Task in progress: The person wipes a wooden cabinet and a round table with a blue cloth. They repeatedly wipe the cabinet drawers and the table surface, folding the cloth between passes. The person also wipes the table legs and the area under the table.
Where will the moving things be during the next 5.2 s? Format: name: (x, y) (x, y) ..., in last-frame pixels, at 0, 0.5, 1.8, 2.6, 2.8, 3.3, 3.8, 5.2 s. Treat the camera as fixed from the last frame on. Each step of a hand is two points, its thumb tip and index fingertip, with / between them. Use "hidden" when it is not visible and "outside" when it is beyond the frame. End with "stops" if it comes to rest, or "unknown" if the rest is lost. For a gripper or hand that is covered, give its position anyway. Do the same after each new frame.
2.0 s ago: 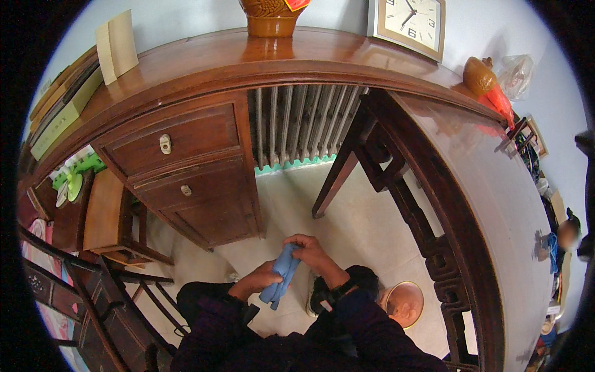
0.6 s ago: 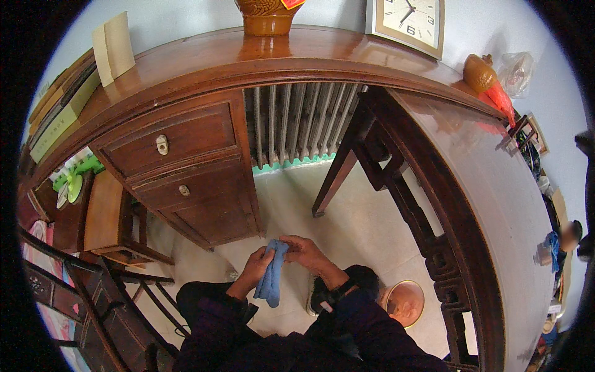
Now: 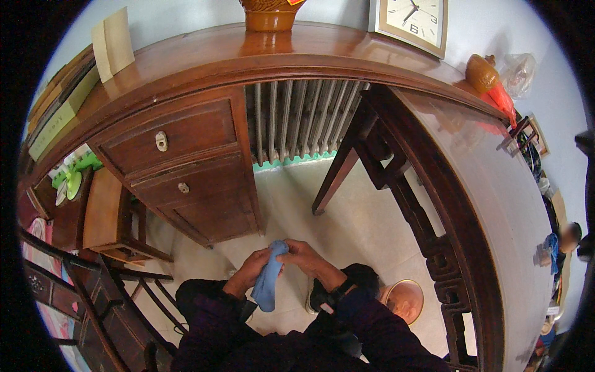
blue cloth: (270, 276) (271, 277) (288, 270) (289, 262) (287, 261) (274, 250) (285, 253) (278, 265)
left hand: (272, 249)/(282, 255) (275, 251)/(284, 261) (281, 271)/(301, 274) (286, 271)/(296, 269) (283, 268)/(292, 266) (270, 259)/(282, 259) (282, 264)/(288, 267) (270, 253)/(267, 250)
right hand: (278, 258)/(272, 250) (277, 260)/(270, 251) (297, 244)/(285, 238) (293, 236)/(291, 222) (291, 233)/(292, 219) (280, 248)/(271, 232) (279, 248)/(280, 237) (274, 263)/(270, 250)

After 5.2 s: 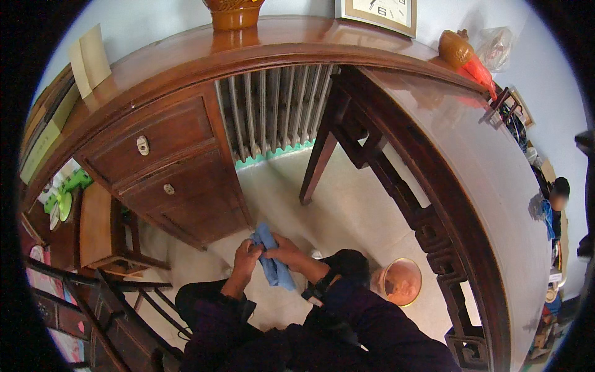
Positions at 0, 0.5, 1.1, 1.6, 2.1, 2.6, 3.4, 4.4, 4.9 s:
blue cloth: (271, 257) (264, 259) (266, 281) (269, 299) (269, 279) (267, 276) (210, 128) (121, 189) (189, 165)
left hand: (261, 246)/(258, 243) (246, 245)/(248, 244) (247, 264)/(252, 258) (258, 284)/(261, 279) (244, 265)/(245, 260) (262, 259)/(264, 252) (243, 231)/(243, 229) stops
right hand: (266, 254)/(261, 242) (272, 252)/(271, 247) (279, 272)/(277, 262) (278, 290)/(276, 270) (300, 272)/(294, 262) (279, 272)/(274, 263) (204, 152)/(196, 133) (117, 208)/(110, 198) (184, 179)/(170, 174)

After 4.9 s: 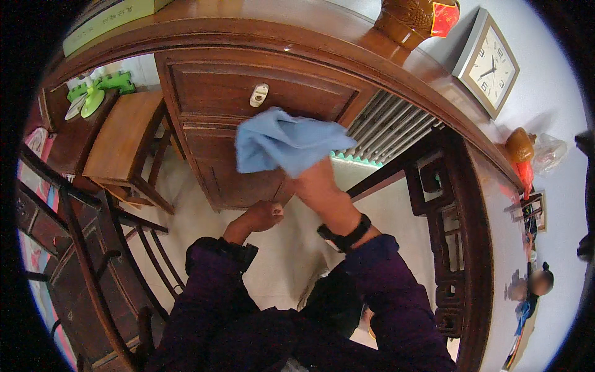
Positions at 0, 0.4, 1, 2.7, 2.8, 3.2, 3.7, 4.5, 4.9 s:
blue cloth: (290, 141) (345, 113) (251, 84) (328, 185) (326, 195) (421, 129) (232, 52) (470, 140) (462, 141)
right hand: (276, 153)/(264, 138) (343, 139)/(334, 117) (224, 112)/(211, 87) (331, 185)/(329, 174) (334, 187)/(333, 176) (422, 133)/(426, 119) (213, 95)/(200, 79) (460, 142)/(460, 132) (460, 144)/(469, 130)

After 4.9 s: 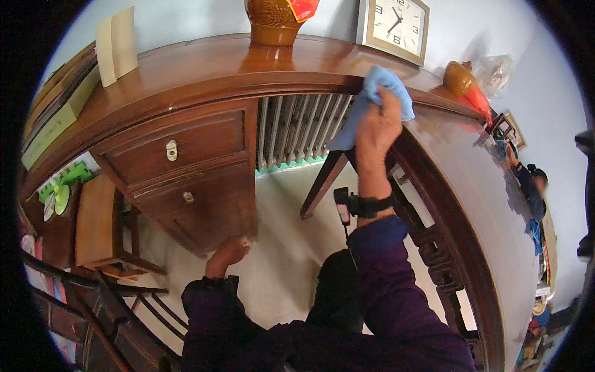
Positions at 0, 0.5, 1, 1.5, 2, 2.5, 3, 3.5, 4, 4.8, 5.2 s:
blue cloth: (375, 102) (383, 98) (384, 113) (472, 128) (429, 115) (397, 109) (388, 104) (426, 137) (429, 217) (390, 186) (386, 188)
right hand: (374, 105)/(377, 88) (375, 106)/(370, 98) (395, 91)/(388, 82) (495, 118)/(496, 120) (421, 107)/(412, 99) (393, 110)/(380, 100) (398, 120)/(376, 110) (435, 175)/(420, 168) (427, 244)/(420, 228) (399, 201)/(397, 191) (386, 203)/(381, 190)

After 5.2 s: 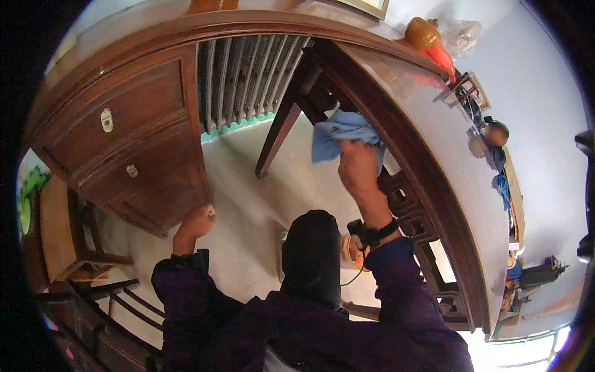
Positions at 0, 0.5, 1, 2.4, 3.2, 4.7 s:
blue cloth: (345, 136) (317, 112) (315, 106) (274, 136) (292, 144) (262, 187)
left hand: (213, 217)/(212, 215) (212, 220)/(209, 218) (214, 216)/(210, 216) (213, 227)/(210, 220) (216, 227)/(213, 219) (238, 217)/(234, 213)
right hand: (346, 152)/(339, 138) (306, 129)/(303, 123) (304, 121)/(303, 117) (266, 143)/(266, 142) (295, 143)/(298, 136) (267, 179)/(256, 173)

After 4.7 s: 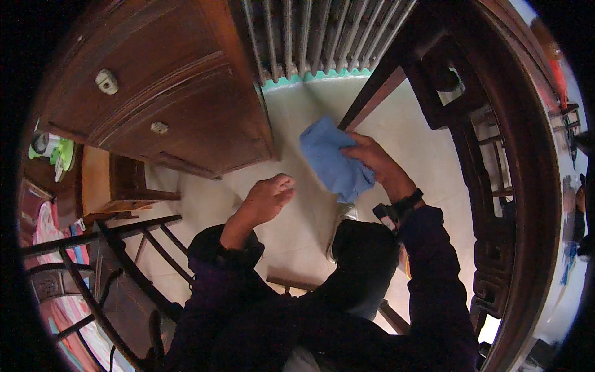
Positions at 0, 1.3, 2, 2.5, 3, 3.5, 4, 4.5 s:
blue cloth: (336, 160) (345, 239) (318, 255) (319, 272) (316, 253) (319, 264) (319, 264) (281, 221)
left hand: (295, 190)/(293, 183) (330, 239)/(334, 227) (304, 238)/(300, 220) (323, 270)/(327, 245) (300, 242)/(303, 228) (325, 274)/(325, 246) (320, 265)/(318, 253) (271, 221)/(265, 212)
right hand: (343, 152)/(332, 140) (343, 230)/(344, 216) (325, 251)/(331, 218) (322, 255)/(320, 239) (346, 245)/(344, 226) (332, 251)/(323, 234) (315, 263)/(305, 251) (340, 250)/(332, 238)

